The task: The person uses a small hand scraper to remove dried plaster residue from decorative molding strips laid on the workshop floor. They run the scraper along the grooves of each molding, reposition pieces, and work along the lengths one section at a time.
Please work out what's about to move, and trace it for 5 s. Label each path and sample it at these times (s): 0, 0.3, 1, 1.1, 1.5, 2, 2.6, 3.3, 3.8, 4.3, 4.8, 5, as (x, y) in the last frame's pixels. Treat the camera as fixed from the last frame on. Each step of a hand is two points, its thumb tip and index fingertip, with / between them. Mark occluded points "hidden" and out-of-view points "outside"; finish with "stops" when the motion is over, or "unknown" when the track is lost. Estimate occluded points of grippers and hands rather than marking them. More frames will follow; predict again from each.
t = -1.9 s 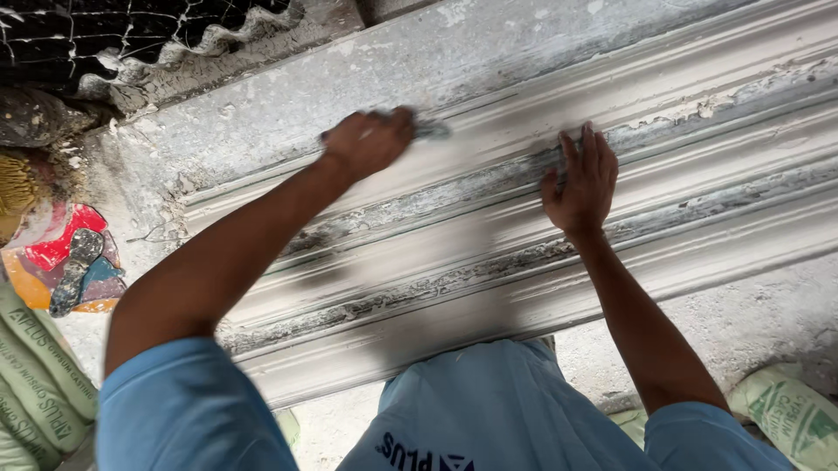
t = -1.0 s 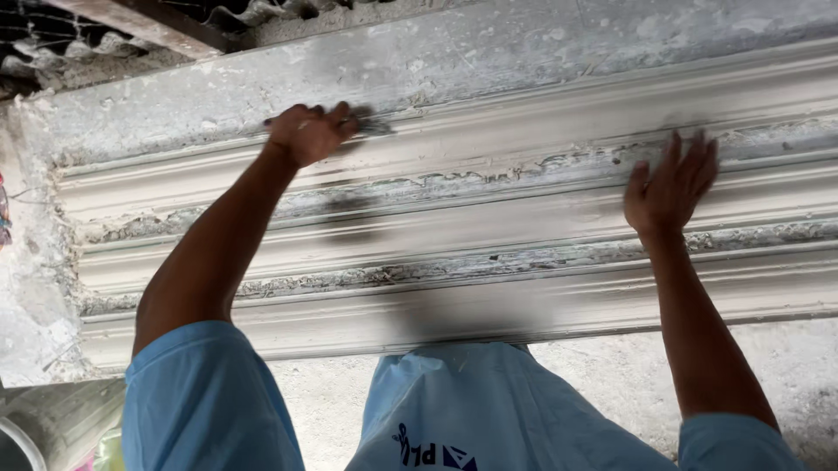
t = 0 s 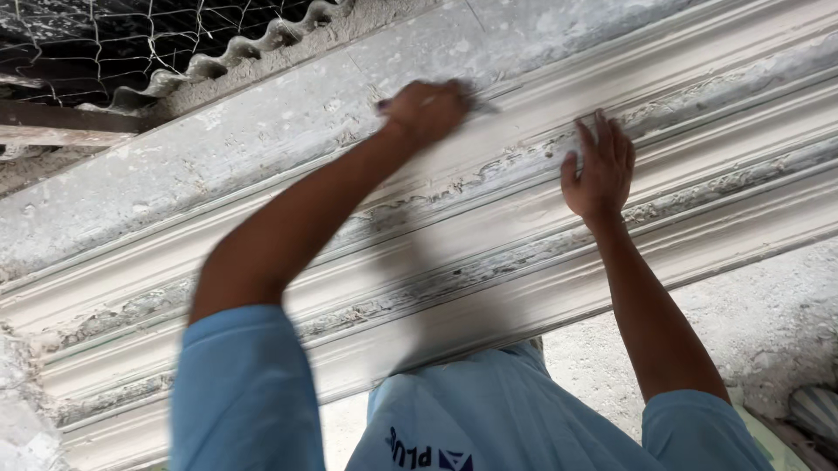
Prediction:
small metal hand scraper with purple handle: (454, 102) (443, 110) (535, 73) (602, 48) (633, 26) outside outside outside outside outside outside outside
left hand: (430, 112)/(459, 89) (438, 118)/(453, 97) (521, 85)/(547, 58) (611, 69)/(606, 38) (614, 36)/(638, 11) outside outside outside outside outside outside outside
right hand: (572, 153)/(579, 122) (560, 152)/(571, 121) (801, 63)/(811, 35) (809, 59)/(819, 30) (802, 64)/(818, 31) (790, 84)/(801, 47) outside outside outside outside outside outside

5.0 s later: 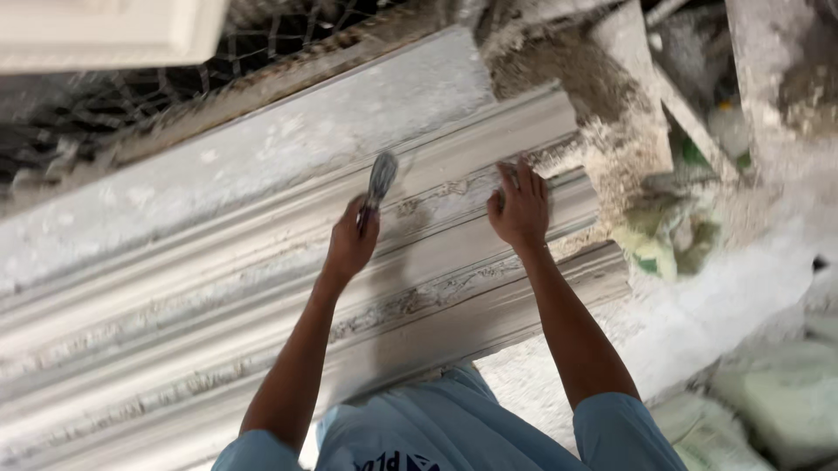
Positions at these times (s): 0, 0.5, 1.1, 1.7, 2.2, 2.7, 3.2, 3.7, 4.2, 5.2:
small metal hand scraper with purple handle: (376, 190) (230, 364) outside outside outside outside outside outside outside outside
left hand: (376, 211)/(368, 191) (245, 383)/(230, 372) outside outside outside outside outside outside outside outside
right hand: (498, 192)/(501, 162) (467, 168)/(487, 140) (192, 418)/(191, 407) outside outside outside outside outside outside outside

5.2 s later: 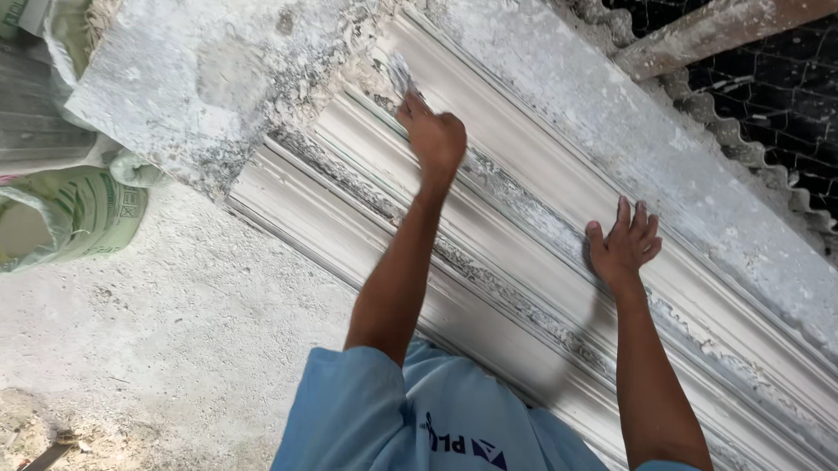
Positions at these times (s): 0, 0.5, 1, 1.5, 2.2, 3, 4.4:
small metal hand scraper with purple handle: (405, 86) (397, 97) (394, 79) (368, 70) (243, 196) (157, 231) (404, 97)
left hand: (428, 99)/(391, 72) (420, 125)/(389, 92) (412, 89)/(375, 57) (387, 73)/(359, 39) (250, 212)/(257, 200) (165, 224)/(181, 236) (375, 109)/(394, 107)
right hand: (588, 226)/(623, 200) (585, 215)/(619, 190) (582, 208)/(617, 179) (582, 206)/(615, 178) (577, 228)/(612, 202) (406, 240)/(420, 212) (489, 293)/(523, 291)

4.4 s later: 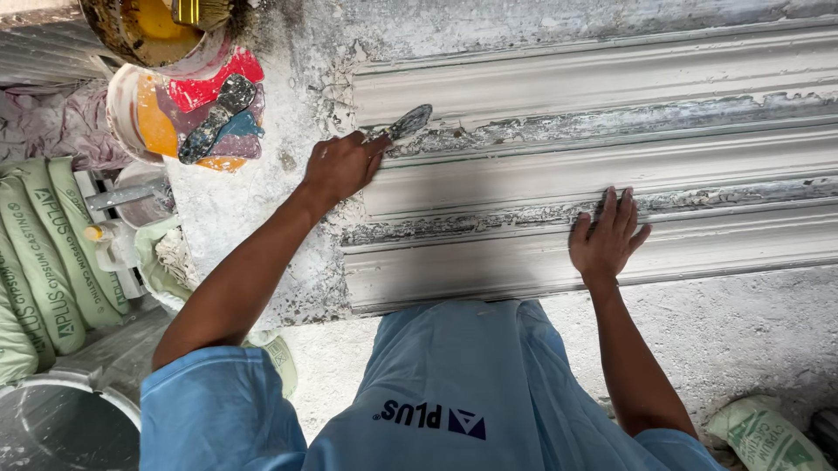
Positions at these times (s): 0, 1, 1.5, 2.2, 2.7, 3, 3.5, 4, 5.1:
small metal hand scraper with purple handle: (394, 131) (361, 128) (393, 130) (417, 124) (424, 123) (427, 122) (431, 124) (434, 118) (460, 113)
left hand: (382, 159)/(393, 144) (347, 153)/(359, 140) (369, 156)/(380, 140) (397, 149)/(409, 136) (404, 149)/(416, 136) (408, 148)/(418, 134) (414, 149)/(424, 133) (414, 143)/(425, 128) (437, 142)/(452, 124)

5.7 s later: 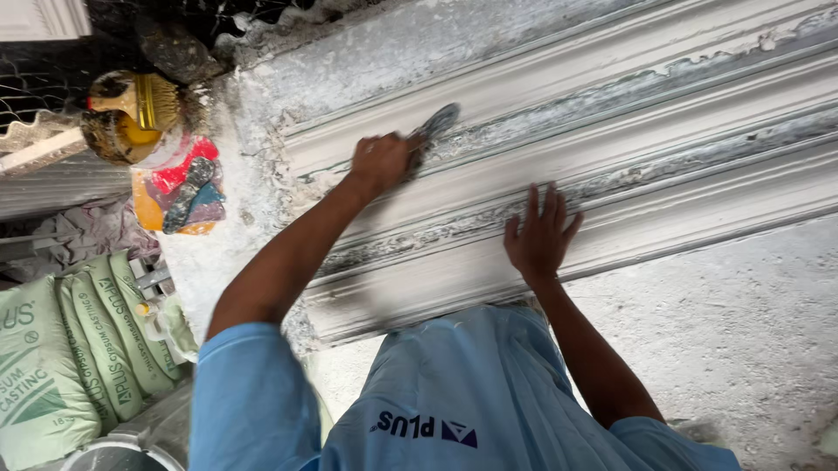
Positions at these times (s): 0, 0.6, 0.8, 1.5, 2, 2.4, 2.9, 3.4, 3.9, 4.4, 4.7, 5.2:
small metal hand scraper with purple handle: (427, 132) (478, 121) (447, 131) (551, 95) (574, 87) (592, 81) (620, 70) (645, 62) (676, 51) (673, 54) (686, 53) (742, 37)
left hand: (416, 156)/(425, 140) (464, 151)/(472, 132) (444, 156)/(452, 139) (532, 123)/(544, 107) (556, 114)/(566, 96) (569, 107)/(580, 93) (602, 100)/(612, 83) (627, 87)/(641, 73) (656, 72)/(668, 61) (655, 83)/(667, 64) (670, 82)/(676, 69) (727, 64)/(727, 52)
right hand: (516, 215)/(535, 185) (715, 144)/(736, 115) (710, 145)/(736, 114) (714, 143)/(741, 110) (707, 143)/(733, 110) (705, 145)/(730, 112) (705, 145)/(732, 109) (704, 142)/(727, 108) (694, 144)/(716, 111) outside outside outside

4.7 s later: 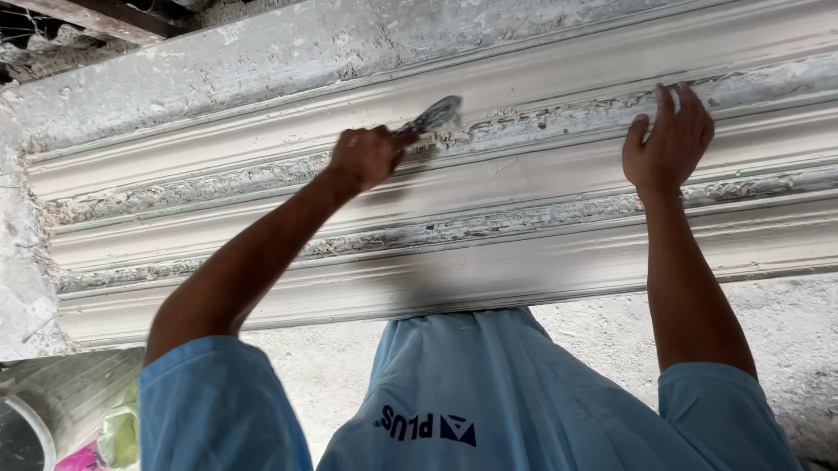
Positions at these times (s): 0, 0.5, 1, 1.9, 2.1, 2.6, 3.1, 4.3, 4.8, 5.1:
small metal hand scraper with purple handle: (419, 126) (467, 119) (521, 108) (567, 93) (551, 99) (583, 95) (662, 83) (809, 45) (808, 50) outside
left hand: (399, 154)/(414, 139) (446, 145)/(459, 130) (498, 129)/(516, 117) (539, 122)/(552, 105) (531, 129)/(545, 112) (568, 123)/(579, 106) (645, 110)/(651, 94) (781, 69)/(787, 60) (797, 77)/(807, 64) (822, 72)/(837, 57)
right hand: (644, 123)/(659, 94) (639, 124)/(664, 90) (642, 123)/(664, 85) (755, 111)/(791, 72) outside outside outside outside outside outside

